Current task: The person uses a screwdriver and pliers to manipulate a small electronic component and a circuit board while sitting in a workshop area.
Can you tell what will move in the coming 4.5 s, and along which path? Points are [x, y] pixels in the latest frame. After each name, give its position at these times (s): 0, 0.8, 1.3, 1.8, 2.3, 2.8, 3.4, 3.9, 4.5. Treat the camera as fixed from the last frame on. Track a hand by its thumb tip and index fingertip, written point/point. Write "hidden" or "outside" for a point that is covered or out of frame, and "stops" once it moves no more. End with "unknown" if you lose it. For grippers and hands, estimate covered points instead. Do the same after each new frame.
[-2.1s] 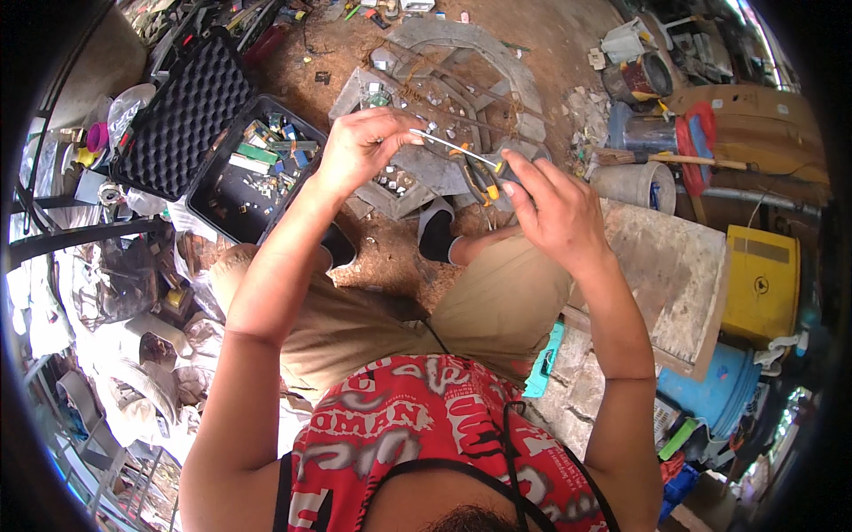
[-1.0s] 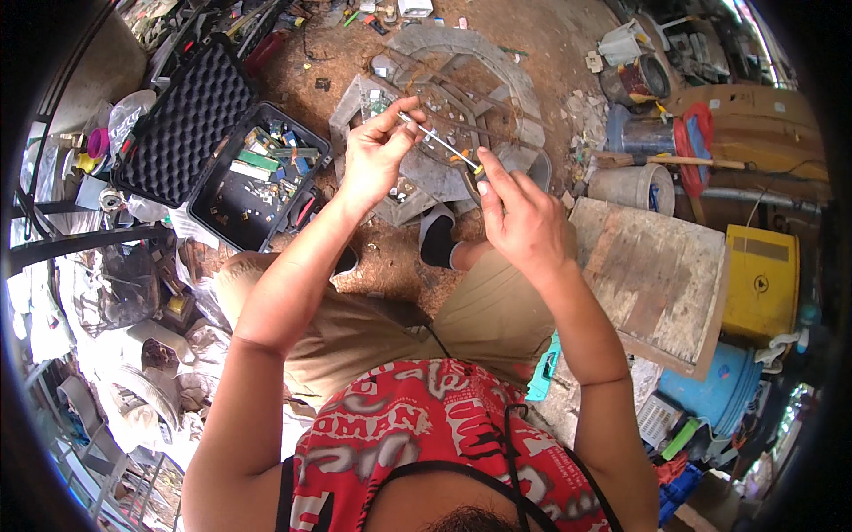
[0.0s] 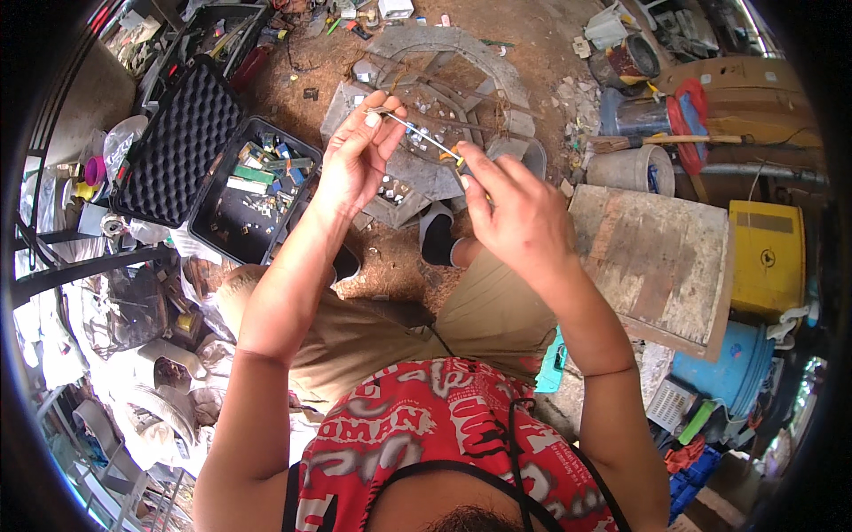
screwdriver with black and yellow handle: [461, 162] [458, 130] [465, 150] [464, 161] [450, 158] [459, 134] [445, 121] [439, 147] [419, 153]
small metal-shielded circuit board: [377, 113] [387, 124] [374, 114] [375, 112] [374, 112] [386, 121] [406, 142] [290, 91] [341, 101]
left hand: [371, 118]/[381, 95] [390, 126]/[394, 107] [355, 108]/[381, 95] [358, 112]/[381, 93] [374, 121]/[370, 95] [392, 126]/[382, 101] [389, 135]/[410, 116] [269, 90]/[285, 71] [318, 99]/[344, 81]
right hand: [472, 184]/[466, 149] [477, 139]/[481, 137] [479, 165]/[472, 138] [478, 180]/[469, 147] [461, 176]/[452, 144] [473, 145]/[464, 125] [443, 149]/[449, 121] [454, 161]/[451, 143] [420, 168]/[430, 127]

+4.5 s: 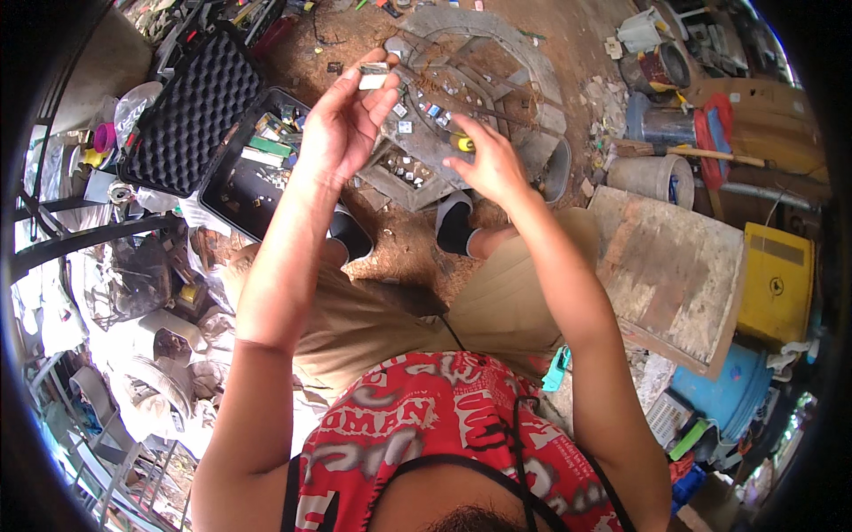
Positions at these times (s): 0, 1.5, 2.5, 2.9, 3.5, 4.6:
pliers with black and orange handles: hidden [485, 130] [501, 167] [504, 132] [492, 129] [494, 159]
small metal-shielded circuit board: [373, 76] [429, 99] [435, 145] [439, 110] [434, 102] [428, 118]
left hand: [348, 72]/[377, 55] [423, 105]/[434, 86] [429, 147]/[445, 145] [433, 113]/[434, 115] [428, 104]/[429, 110] [425, 117]/[432, 120]
right hand: [448, 154]/[462, 112] [511, 167]/[513, 148] [543, 209]/[532, 213] [529, 174]/[511, 148] [518, 168]/[510, 131] [515, 210]/[512, 216]

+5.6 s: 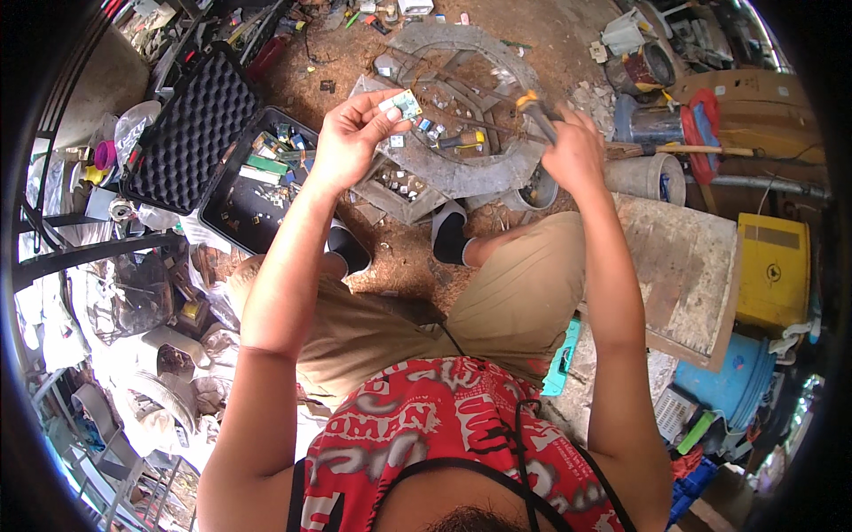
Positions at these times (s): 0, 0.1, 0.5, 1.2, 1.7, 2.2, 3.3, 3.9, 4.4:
pliers with black and orange handles: [535, 113] [525, 113] [509, 135] [470, 166] [470, 151] stops
small metal-shielded circuit board: [401, 106] [401, 106] [395, 104] [404, 109] [530, 164] hidden hidden hidden hidden
small square silver electronic component: hidden hidden hidden hidden [388, 125] [388, 125] [414, 144] [378, 127] [408, 161]
left hand: [395, 111]/[401, 94] [395, 111]/[402, 94] [389, 106]/[395, 92] [394, 107]/[403, 100] [465, 193]/[463, 184] [356, 134]/[350, 129] [414, 143]/[423, 125] [376, 129]/[373, 124] [408, 162]/[407, 154]
right hand: [555, 142]/[552, 132] [549, 141]/[548, 130] [513, 165]/[516, 154] [478, 189]/[481, 170] [540, 171]/[541, 151] [525, 138]/[528, 129] [413, 166]/[416, 130] [464, 140]/[475, 104] [472, 141]/[472, 123]

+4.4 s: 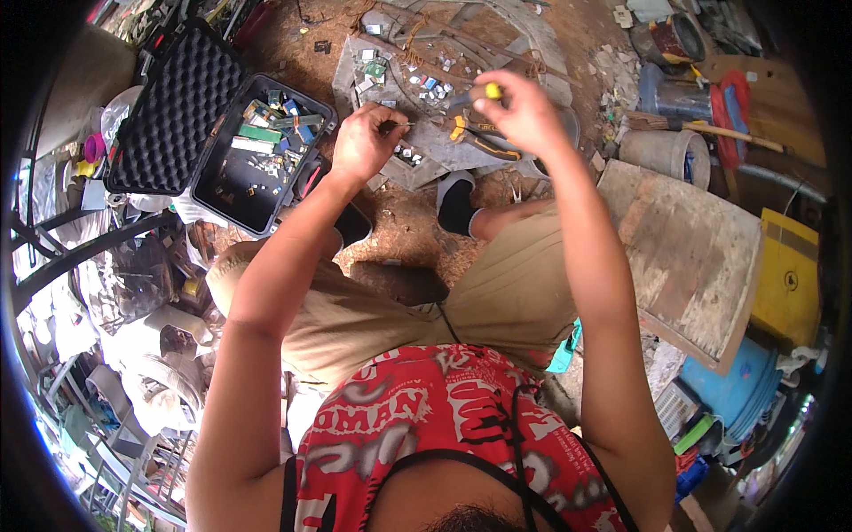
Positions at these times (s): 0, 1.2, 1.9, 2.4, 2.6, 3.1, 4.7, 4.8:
screwdriver with black and yellow handle: [462, 101] [442, 98] [439, 95] [437, 94] [430, 90] [434, 96] [473, 157] [474, 161]
pliers with black and orange handles: [477, 137] [477, 137] [477, 137] [477, 137] [477, 137] [470, 138] [453, 136] [453, 136]
right hand: [476, 106]/[476, 85] [429, 111]/[440, 74] [428, 110]/[438, 69] [425, 111]/[432, 67] [412, 114]/[432, 53] [487, 167]/[494, 126] [536, 141]/[502, 97] [510, 165]/[493, 113]

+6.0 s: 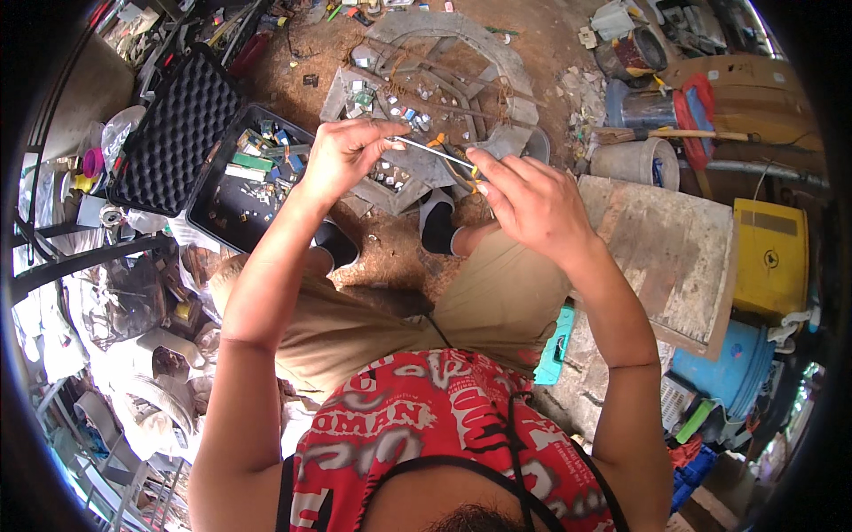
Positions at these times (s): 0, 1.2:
screwdriver with black and yellow handle: [474, 169] [446, 154]
small square silver electronic component: [393, 140] [364, 98]
left hand: [393, 142]/[401, 123] [374, 107]/[367, 67]
right hand: [488, 185]/[474, 149] [454, 174]/[447, 132]

